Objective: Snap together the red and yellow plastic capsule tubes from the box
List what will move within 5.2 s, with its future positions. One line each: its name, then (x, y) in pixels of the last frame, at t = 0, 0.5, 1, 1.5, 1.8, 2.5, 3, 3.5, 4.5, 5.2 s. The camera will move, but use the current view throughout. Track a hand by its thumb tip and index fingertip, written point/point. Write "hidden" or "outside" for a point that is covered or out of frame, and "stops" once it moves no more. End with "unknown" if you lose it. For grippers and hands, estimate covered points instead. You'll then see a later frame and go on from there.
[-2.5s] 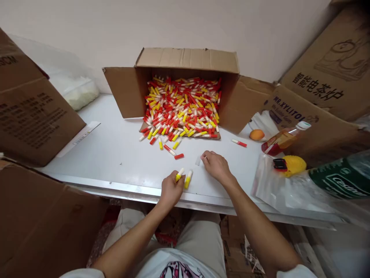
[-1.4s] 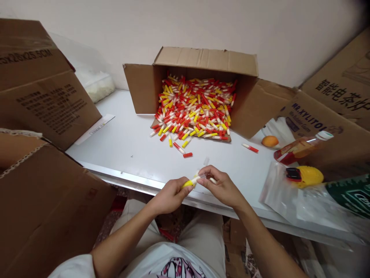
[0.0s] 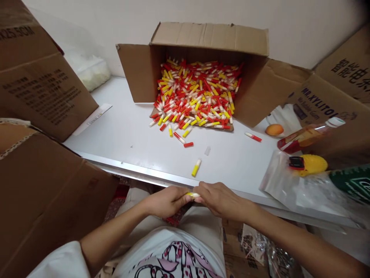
yellow and white capsule tube: (193, 195) (196, 203) (195, 205) (208, 136) (192, 144) stops
red capsule tube: (188, 144) (188, 144) (188, 144) (188, 144) (188, 144) (186, 157) (202, 172) (201, 173) (186, 170) (189, 185)
small clear plastic cap: (208, 151) (208, 151) (208, 151) (208, 151) (208, 151) (208, 151) hidden hidden (209, 158) (195, 183)
left hand: (194, 197)/(193, 206) (194, 209)/(187, 213) (194, 212)/(188, 210) (198, 166)/(191, 165) (199, 166)/(192, 164) (190, 158)/(190, 160) (204, 174)/(200, 179) (202, 174)/(197, 180) (189, 170)/(187, 177) (186, 188)/(185, 193)
right hand: (197, 199)/(198, 198) (198, 205)/(203, 211) (196, 197)/(205, 216) (210, 140)/(214, 143) (206, 151)/(209, 152) (220, 149)/(220, 145) (206, 159)/(204, 156) (208, 165)/(205, 158) (206, 155)/(203, 153) (195, 176)/(199, 192)

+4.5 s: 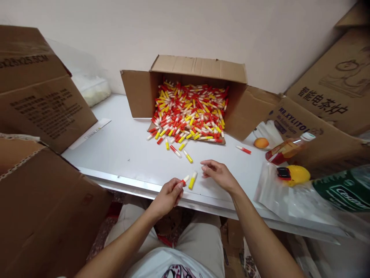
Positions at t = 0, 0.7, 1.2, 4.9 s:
red capsule tube: (183, 181) (187, 196) (186, 167) hidden
small clear plastic cap: (204, 169) (192, 194) hidden hidden
left hand: (186, 181)/(184, 188) (184, 200)/(182, 205) (184, 173)/(184, 163) unknown
right hand: (201, 167)/(199, 164) (192, 187)/(197, 203) (192, 162)/(192, 175) unknown

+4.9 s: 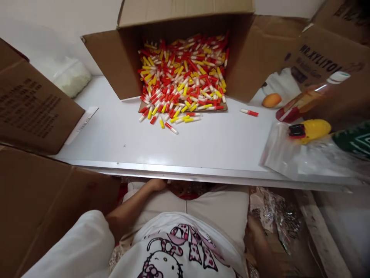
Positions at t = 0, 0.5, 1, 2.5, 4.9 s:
amber drink bottle with white cap: (309, 99) (309, 99) (309, 99) (309, 99) (300, 82)
clear plastic bags: (295, 156) (295, 156) (296, 155) (297, 144) (305, 143)

